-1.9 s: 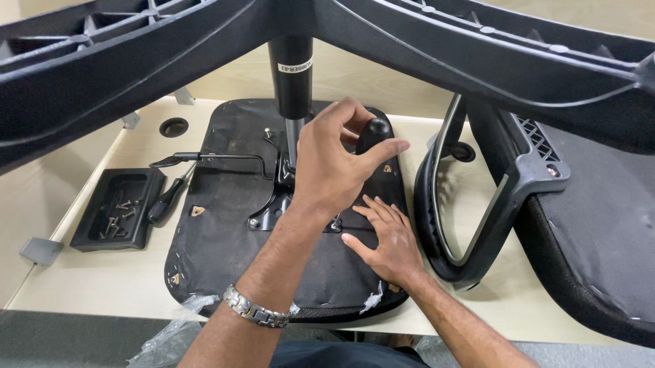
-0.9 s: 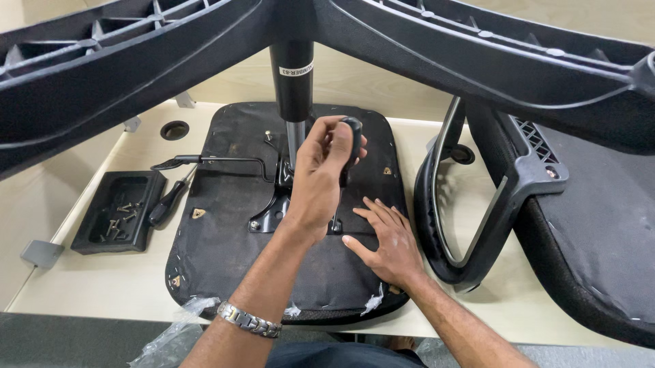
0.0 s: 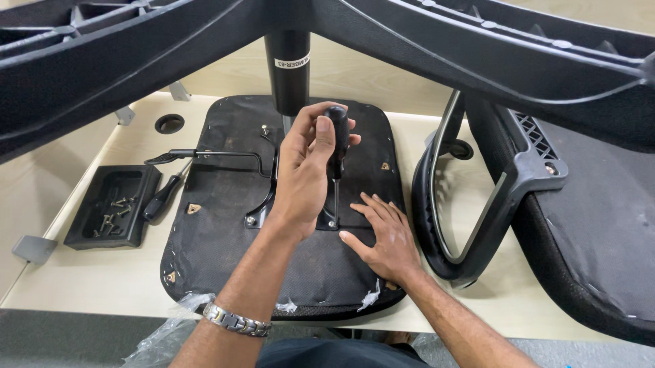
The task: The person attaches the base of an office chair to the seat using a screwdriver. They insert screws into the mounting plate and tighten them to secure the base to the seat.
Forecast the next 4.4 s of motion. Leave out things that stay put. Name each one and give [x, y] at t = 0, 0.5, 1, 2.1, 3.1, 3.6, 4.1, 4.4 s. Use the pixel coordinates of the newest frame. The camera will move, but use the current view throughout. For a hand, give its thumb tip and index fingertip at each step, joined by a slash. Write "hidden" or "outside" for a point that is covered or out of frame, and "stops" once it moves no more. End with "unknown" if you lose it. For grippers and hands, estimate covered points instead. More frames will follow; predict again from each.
black-handled screwdriver: [336, 157] [334, 159] [331, 163] [355, 172] [353, 184] [352, 185] [349, 193] [342, 177]
left hand: [325, 115]/[346, 111] [325, 120]/[346, 115] [316, 119]/[344, 140] [315, 160]/[336, 182] [295, 239]/[289, 247] stops
right hand: [343, 237]/[356, 205] [344, 235]/[355, 204] [344, 237]/[356, 206] [364, 162]/[352, 146] [364, 189]/[356, 165] [359, 192]/[348, 168] [337, 186]/[356, 165] [340, 193]/[330, 170]

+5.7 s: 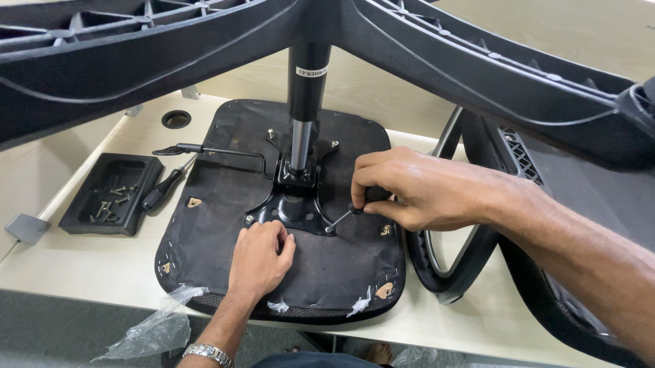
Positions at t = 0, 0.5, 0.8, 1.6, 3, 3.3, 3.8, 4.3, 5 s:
black-handled screwdriver: [363, 202] [357, 188] [350, 193] [350, 187] [347, 181] [349, 177] [345, 177] [353, 175] [353, 167]
right hand: [373, 216]/[357, 204] [358, 199]/[349, 182] [350, 185]/[363, 176] [355, 201]/[346, 177] [349, 192]/[351, 166] [351, 188]/[354, 167] [349, 191]/[347, 173] [348, 183]/[370, 150] [348, 177]/[356, 152]

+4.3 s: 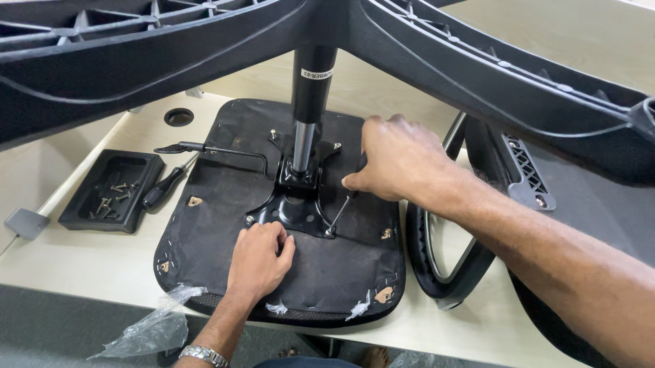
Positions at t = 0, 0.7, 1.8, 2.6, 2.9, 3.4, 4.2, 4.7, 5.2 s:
black-handled screwdriver: [356, 179] [356, 170] [344, 174] [357, 170] [358, 174] [356, 171] [350, 167] [348, 166] [360, 164]
right hand: [351, 186]/[374, 154] [351, 181]/[360, 156] [326, 172]/[357, 149] [336, 180]/[361, 162] [344, 184]/[354, 154] [349, 179]/[358, 146] [341, 173]/[357, 134] [337, 170]/[359, 130] [348, 160]/[381, 145]

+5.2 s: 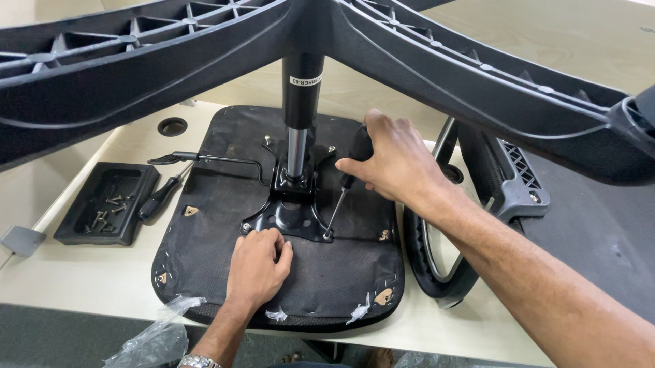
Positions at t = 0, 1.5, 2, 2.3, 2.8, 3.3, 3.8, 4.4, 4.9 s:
black-handled screwdriver: [353, 167] [352, 175] [354, 175] [352, 177] [349, 180] [354, 174] stops
right hand: [341, 163]/[373, 146] [342, 184]/[353, 154] [346, 182]/[356, 153] [343, 185]/[353, 156] [335, 190]/[350, 159] [341, 176]/[360, 160] [340, 183]/[354, 157] [340, 174]/[359, 164] [342, 180]/[359, 161]

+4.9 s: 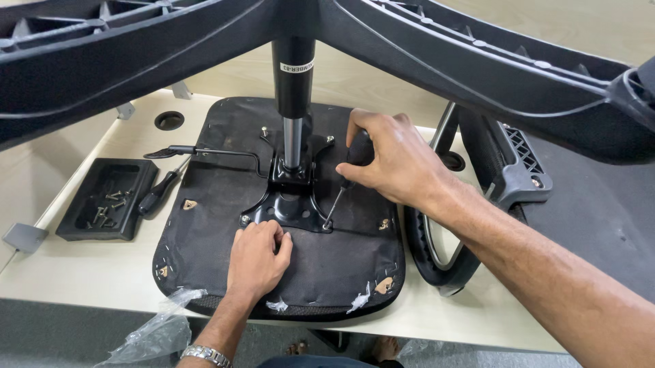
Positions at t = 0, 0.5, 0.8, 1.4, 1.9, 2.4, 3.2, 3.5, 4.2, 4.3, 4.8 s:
black-handled screwdriver: [352, 165] [345, 166] [349, 164] [347, 174] [342, 162] [350, 169] [349, 167] [353, 165] [356, 169] [356, 168] [363, 174]
right hand: [341, 168]/[358, 150] [331, 175]/[349, 152] [340, 175]/[351, 143] [335, 164]/[372, 147] [339, 172]/[345, 144] [346, 174]/[362, 152] [350, 179]/[345, 149] [349, 173]/[359, 148] [349, 183]/[353, 158] [355, 184]/[357, 165] [371, 184]/[360, 167]

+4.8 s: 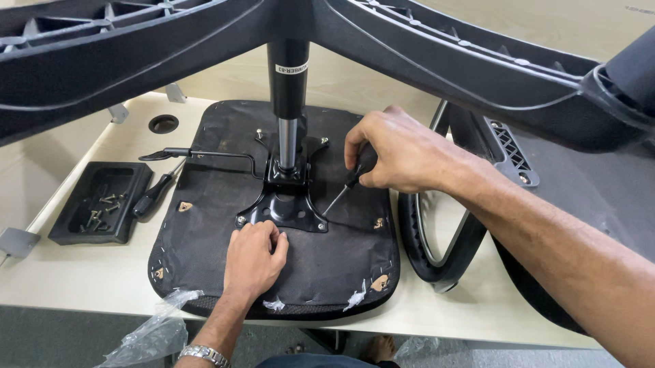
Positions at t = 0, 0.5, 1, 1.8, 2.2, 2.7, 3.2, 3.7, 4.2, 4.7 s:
black-handled screwdriver: [358, 172] [354, 183] [352, 182] [347, 186] [346, 188] [345, 186] [338, 179] [346, 173] [344, 178] [344, 177]
right hand: [366, 181]/[356, 165] [363, 195]/[348, 178] [366, 189]/[345, 178] [362, 190]/[340, 182] [363, 193]/[341, 184] [360, 196]/[339, 182] [346, 189]/[329, 171] [352, 182]/[351, 165] [351, 189]/[338, 172] [347, 192]/[336, 173]

